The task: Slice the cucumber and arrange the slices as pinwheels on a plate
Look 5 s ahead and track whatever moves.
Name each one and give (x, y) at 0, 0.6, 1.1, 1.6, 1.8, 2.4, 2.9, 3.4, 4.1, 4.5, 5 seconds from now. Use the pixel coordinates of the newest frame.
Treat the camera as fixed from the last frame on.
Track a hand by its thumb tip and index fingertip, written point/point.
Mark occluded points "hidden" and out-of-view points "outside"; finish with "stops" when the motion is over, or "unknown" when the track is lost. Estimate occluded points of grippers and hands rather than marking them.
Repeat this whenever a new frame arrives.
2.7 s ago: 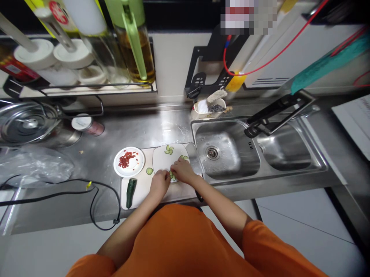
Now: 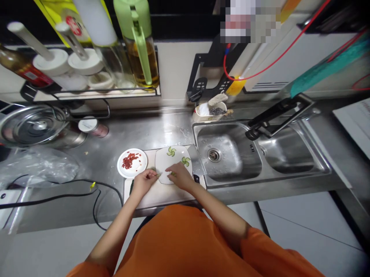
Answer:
thin cucumber slice: (158, 175) (161, 171) (162, 168) (160, 168) (160, 167) stops
left hand: (158, 175)/(156, 176) (158, 166)/(159, 169) (160, 168)/(160, 165) (156, 169)/(157, 169) (156, 168)/(157, 169) (157, 169)/(159, 166) (161, 175)/(162, 168) (161, 175)/(162, 168) (153, 175)/(150, 172) (151, 173)/(151, 174) (154, 178)/(155, 178)
right hand: (169, 175)/(166, 172) (165, 169)/(163, 171) (166, 166)/(165, 168) (164, 163)/(164, 165) (164, 162)/(163, 164) (166, 167)/(164, 166) (167, 171)/(162, 166) (167, 171)/(162, 165) (170, 176)/(167, 173) (169, 177)/(167, 174) (161, 175)/(158, 172)

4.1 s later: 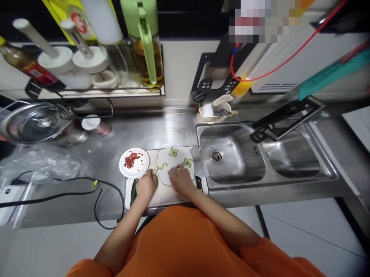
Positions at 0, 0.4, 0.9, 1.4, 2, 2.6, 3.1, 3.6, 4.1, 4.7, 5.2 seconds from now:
thin cucumber slice: (154, 172) (155, 171) (160, 175) (163, 174) (163, 169) stops
left hand: (154, 175)/(151, 172) (153, 173)/(153, 174) (156, 178)/(156, 179) (161, 169)/(163, 174) (161, 168)/(160, 166) (160, 164)/(162, 163) (161, 164)/(162, 164) (161, 163)/(163, 164) (161, 164)/(163, 165) (155, 164)/(158, 164) (139, 172)/(141, 171)
right hand: (171, 178)/(169, 174) (171, 178)/(168, 175) (163, 176)/(160, 172) (166, 174)/(165, 175) (167, 170)/(165, 170) (168, 167)/(167, 169) (169, 166)/(167, 168) (168, 166)/(167, 167) (169, 166)/(168, 166) (171, 168)/(170, 169) (215, 170)/(214, 170)

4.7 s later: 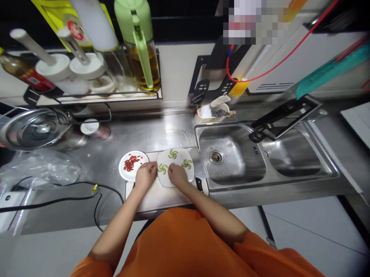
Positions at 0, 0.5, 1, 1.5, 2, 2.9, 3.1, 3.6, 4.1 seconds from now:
left hand: (155, 166)/(158, 166) (139, 175)/(140, 174) (136, 169)/(135, 166) (137, 162)/(137, 159) (136, 162)/(137, 162) (163, 169)/(163, 172) stops
right hand: (171, 170)/(169, 171) (215, 171)/(214, 171) (213, 177)/(212, 177) (213, 177)/(211, 177) (212, 177)/(210, 177) (210, 177)/(209, 176) (211, 177)/(210, 176) (179, 173)/(179, 173) (166, 170)/(166, 170)

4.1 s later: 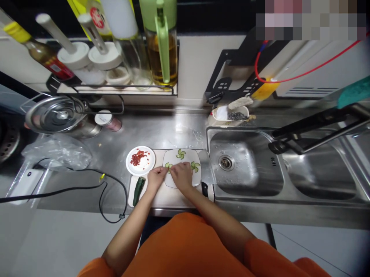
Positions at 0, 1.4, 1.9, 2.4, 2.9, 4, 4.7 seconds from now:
left hand: (168, 168)/(168, 172) (166, 168)/(167, 167) (166, 169)/(169, 168) (167, 169)/(168, 168) (167, 168)/(169, 168) (166, 168)/(168, 169) (141, 158)/(141, 157)

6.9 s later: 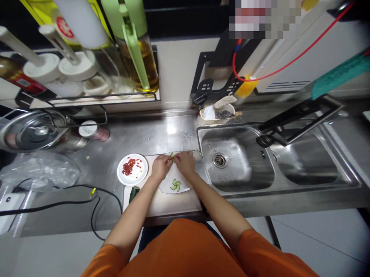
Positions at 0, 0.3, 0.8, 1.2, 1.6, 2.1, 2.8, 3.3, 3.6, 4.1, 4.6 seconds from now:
small red chili piece: hidden hidden hidden hidden hidden hidden hidden hidden (133, 163) (152, 171) (185, 173)
left hand: (171, 160)/(173, 159) (171, 160)/(172, 158) (171, 159)/(172, 157) (172, 159)/(172, 156) (172, 158)/(173, 156) (173, 158)/(174, 158) (171, 160)/(172, 158) (134, 167)/(134, 165) (135, 162)/(133, 164) (149, 171)/(151, 172) (185, 173)/(184, 176)
right hand: (176, 156)/(175, 158) (176, 156)/(175, 158) (177, 157)/(175, 157) (177, 157)/(175, 157) (177, 157)/(175, 157) (177, 157)/(175, 157) (177, 158)/(175, 157) (179, 167)/(177, 166) (178, 169)/(176, 169) (181, 179)/(179, 179) (189, 177)/(189, 175)

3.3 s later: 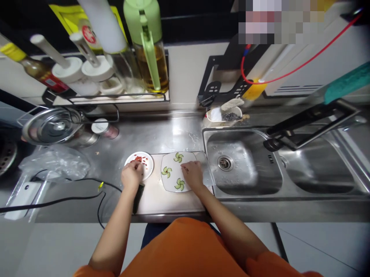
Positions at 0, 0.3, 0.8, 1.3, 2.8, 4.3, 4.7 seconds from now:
small red chili piece: hidden (139, 160) (157, 169) (190, 173) (194, 169) stops
left hand: (140, 164)/(140, 163) (142, 160)/(139, 161) (155, 169)/(156, 169) (190, 173)/(188, 176) (191, 168)/(193, 168) (178, 168)/(180, 168) (137, 168)/(136, 167)
right hand: (184, 167)/(181, 166) (183, 169)/(181, 168) (185, 179)/(184, 178) (194, 177)/(193, 175) (195, 171)/(195, 171) (196, 174)/(195, 174) (185, 181)/(185, 181)

